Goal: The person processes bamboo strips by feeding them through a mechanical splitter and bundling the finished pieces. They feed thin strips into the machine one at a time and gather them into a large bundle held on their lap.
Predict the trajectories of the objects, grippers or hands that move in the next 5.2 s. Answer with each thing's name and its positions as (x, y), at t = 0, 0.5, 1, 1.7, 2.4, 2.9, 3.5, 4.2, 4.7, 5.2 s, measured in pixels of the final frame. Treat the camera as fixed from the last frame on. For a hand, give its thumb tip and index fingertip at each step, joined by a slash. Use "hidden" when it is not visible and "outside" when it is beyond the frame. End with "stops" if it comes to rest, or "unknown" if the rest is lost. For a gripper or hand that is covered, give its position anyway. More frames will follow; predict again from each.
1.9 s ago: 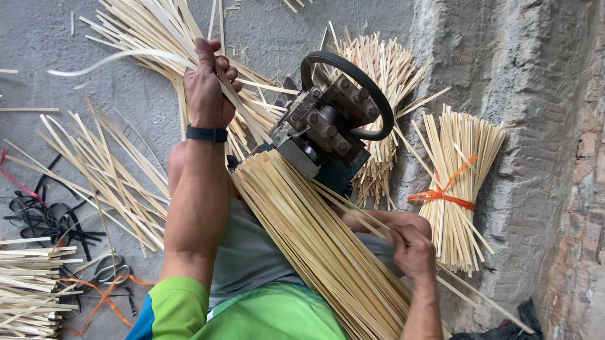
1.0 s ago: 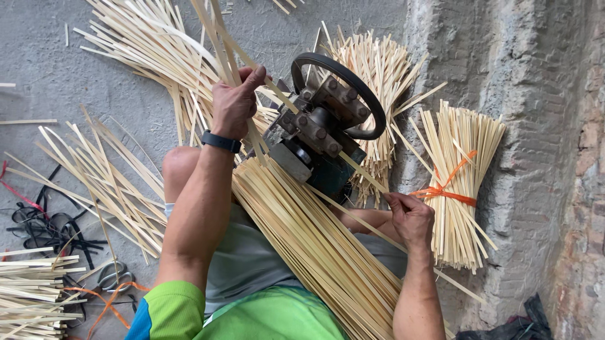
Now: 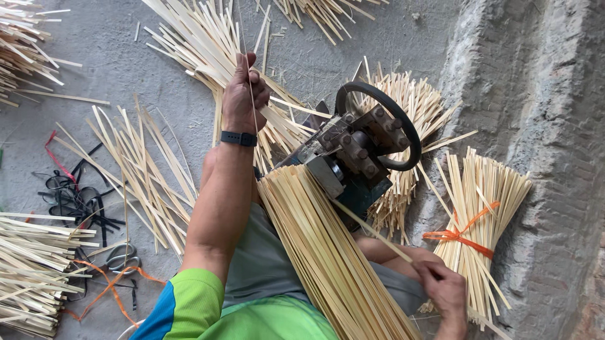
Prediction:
bunch of split bamboo strips: (229, 71) (246, 69) (285, 78) (236, 71) (262, 75) (284, 80) (289, 76) (418, 186) (256, 63) (276, 75)
thin bamboo strip: (418, 264) (440, 254) (322, 105) (260, 69) hidden hidden hidden hidden hidden hidden
thin bamboo strip: hidden hidden hidden (411, 282) (451, 261) (402, 209) (307, 71) hidden hidden hidden
thin bamboo strip: hidden hidden hidden hidden hidden hidden hidden (463, 255) (489, 280) (338, 113)
left hand: (237, 56)/(253, 57) (277, 67)/(277, 66) (313, 85)/(317, 85) (250, 58)/(262, 71) (291, 75)/(290, 78) (316, 93)/(310, 88) (314, 84)/(317, 80) (390, 201)/(387, 198) (276, 58)/(288, 63) (305, 72)/(308, 73)
right hand: (415, 270)/(416, 267) (419, 234)/(421, 231) (374, 252)/(373, 239) (388, 261)/(387, 255) (438, 249)/(446, 245) (415, 233)/(422, 226) (405, 235)/(410, 231) (417, 238)/(426, 226) (415, 210)/(420, 210) (404, 215)/(408, 211)

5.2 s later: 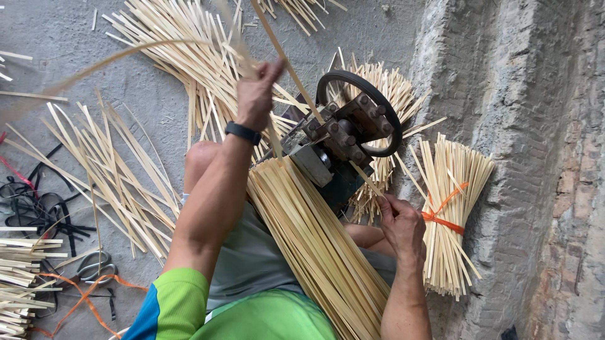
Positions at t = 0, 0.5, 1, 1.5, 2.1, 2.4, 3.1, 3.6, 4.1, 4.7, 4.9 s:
bunch of split bamboo strips: (248, 68) (215, 51) (216, 54) (239, 64) (264, 74) (254, 67) (223, 63) (257, 71) (253, 73) (210, 62) (181, 52)
thin bamboo strip: (312, 106) (229, 31) hidden hidden hidden hidden hidden hidden hidden hidden hidden
thin bamboo strip: hidden hidden (431, 261) (445, 250) (337, 154) (276, 77) hidden hidden hidden hidden hidden
thin bamboo strip: hidden hidden hidden hidden hidden hidden (412, 257) (406, 231) (296, 103) (236, 66) hidden
thin bamboo strip: hidden hidden hidden hidden hidden hidden hidden hidden hidden (406, 266) (422, 261)
left hand: (279, 64)/(280, 66) (235, 41)/(245, 41) (233, 48)/(247, 62) (257, 59)/(261, 75) (287, 75)/(291, 83) (273, 63)/(282, 70) (241, 48)/(251, 58) (288, 78)/(284, 80) (280, 72)/(283, 70) (221, 50)/(241, 50) (212, 41)/(197, 41)
right hand: (380, 201)/(383, 198) (355, 245)/(355, 244) (416, 239)/(416, 234) (405, 220)/(414, 216) (380, 217)/(381, 216) (356, 240)/(354, 238) (404, 251)/(402, 249) (390, 216)/(394, 212) (360, 241)/(358, 236) (394, 260)/(393, 256) (415, 254)/(418, 250)

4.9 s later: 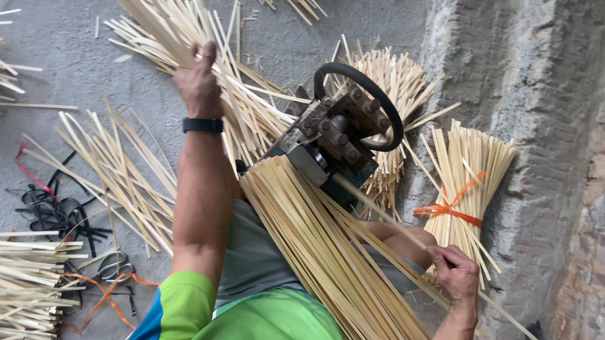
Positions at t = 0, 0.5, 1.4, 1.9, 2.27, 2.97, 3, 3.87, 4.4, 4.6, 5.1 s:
bunch of split bamboo strips: (181, 55) (246, 70) (204, 66) (202, 62) (259, 66) (342, 68) (392, 73) (225, 55) (266, 65) (253, 58) (218, 56)
thin bamboo strip: (437, 257) (373, 180) (226, 75) hidden hidden hidden hidden hidden hidden hidden hidden
thin bamboo strip: hidden hidden (423, 258) (440, 246) (328, 125) (316, 53) (316, 53) hidden hidden hidden hidden
thin bamboo strip: hidden hidden hidden hidden hidden hidden hidden (476, 258) (304, 93) (273, 54) (235, 69)
left hand: (210, 41)/(197, 42) (278, 73)/(279, 74) (207, 46)/(226, 44) (231, 52)/(232, 55) (288, 72)/(291, 74) (343, 105)/(348, 104) (360, 126)/(363, 125) (255, 49)/(259, 53) (290, 65)/(296, 70) (273, 53)/(282, 57) (222, 44)/(245, 45)
right hand: (429, 250)/(432, 245) (405, 216)/(410, 214) (409, 253)/(412, 247) (407, 215)/(411, 209) (395, 206)/(400, 203) (397, 208)/(418, 189) (398, 209)/(423, 187) (401, 192)/(405, 196) (384, 207)/(385, 205) (371, 236)/(370, 234) (426, 228)/(430, 225)

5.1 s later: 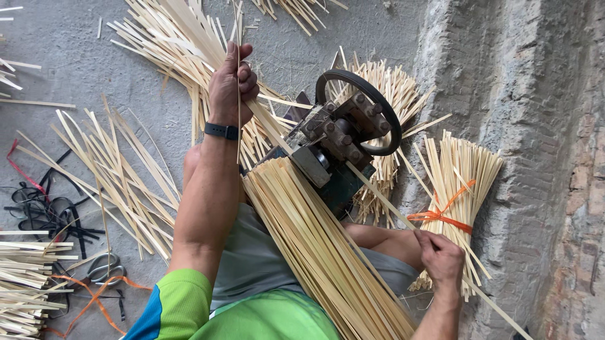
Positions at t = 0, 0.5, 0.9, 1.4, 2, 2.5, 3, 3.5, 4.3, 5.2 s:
bunch of split bamboo strips: (219, 59) (231, 59) (252, 82) (123, 136) (48, 152) (44, 175) (101, 166) stops
small bunch of split bamboo strips: hidden hidden hidden hidden hidden hidden hidden (406, 224) (292, 110) (240, 63)
thin bamboo strip: (238, 71) (255, 73) hidden hidden hidden hidden hidden hidden hidden hidden
thin bamboo strip: (437, 250) (365, 176) (329, 52) (312, 146) (76, 80) hidden hidden hidden hidden hidden
left hand: (226, 46)/(249, 49) (253, 52)/(266, 61) (284, 109)/(293, 121) (171, 188)/(196, 198) (84, 179)/(80, 174) (81, 202)/(82, 209) (127, 218)/(93, 232) (168, 181)/(153, 178) (278, 89)/(273, 82) (233, 74)/(252, 76)
right hand: (419, 232)/(422, 229) (387, 200)/(387, 200) (360, 174)/(378, 150) (430, 121)/(436, 129) (389, 215)/(389, 214) (355, 222)/(358, 220) (349, 223)/(355, 219) (413, 238)/(416, 237) (370, 204)/(371, 212) (334, 235)/(337, 230)

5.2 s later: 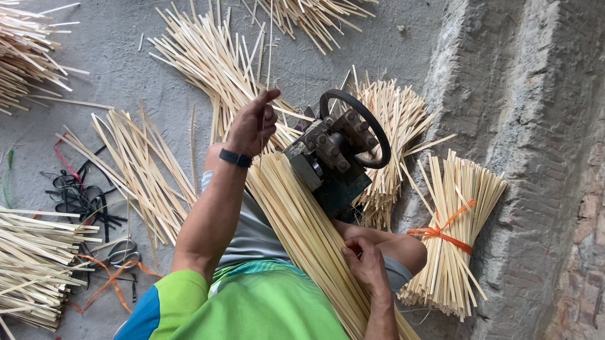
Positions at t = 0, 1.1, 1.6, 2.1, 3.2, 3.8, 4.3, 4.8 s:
small bunch of split bamboo strips: (268, 80) (254, 98) (228, 98) (274, 77) (373, 141) (275, 85) (279, 67) (242, 64)
thin bamboo strip: hidden (373, 255) (433, 272) (338, 155) hidden hidden hidden hidden
thin bamboo strip: hidden hidden hidden hidden (427, 249) (383, 204) (296, 72) (267, 70)
left hand: (260, 90)/(277, 92) (246, 127)/(258, 133) (244, 118)/(253, 133) (298, 98)/(300, 97) (363, 147)/(369, 144) (301, 102)/(301, 101) (302, 75)/(306, 71) (263, 60)/(280, 66)
right hand: (345, 248)/(348, 244) (346, 228)/(348, 229) (413, 248)/(416, 245) (379, 209)/(383, 212) (404, 227)/(407, 223) (385, 213)/(389, 210) (348, 244)/(348, 242) (349, 243)/(352, 236)

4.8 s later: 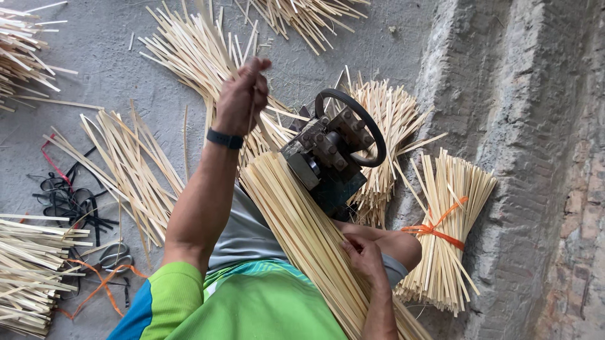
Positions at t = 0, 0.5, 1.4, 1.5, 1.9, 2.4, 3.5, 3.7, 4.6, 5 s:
small bunch of split bamboo strips: (230, 64) (309, 127) (190, 146) (188, 161) (196, 126) (257, 77) (239, 70) (254, 82) (264, 78) (281, 91)
thin bamboo strip: (255, 71) (345, 193) hidden hidden hidden hidden hidden hidden hidden hidden
thin bamboo strip: hidden hidden (396, 272) (396, 272) (402, 245) (366, 191) hidden hidden hidden hidden
thin bamboo strip: hidden hidden hidden hidden hidden hidden (418, 278) (438, 270) (280, 75) (362, 78)
left hand: (250, 60)/(268, 67) (285, 194)/(292, 204) (207, 163)/(221, 168) (226, 189)/(236, 204) (226, 166)/(232, 172) (284, 96)/(285, 98) (245, 60)/(259, 66) (276, 81)/(276, 89) (285, 78)/(289, 77) (301, 116)/(303, 122)
right hand: (342, 242)/(345, 236) (355, 190)/(354, 178) (365, 240)/(365, 239) (363, 243)/(365, 241) (400, 253)/(403, 248) (382, 216)/(389, 211) (390, 256)/(390, 251) (409, 243)/(411, 239) (348, 233)/(348, 231) (365, 212)/(384, 192)

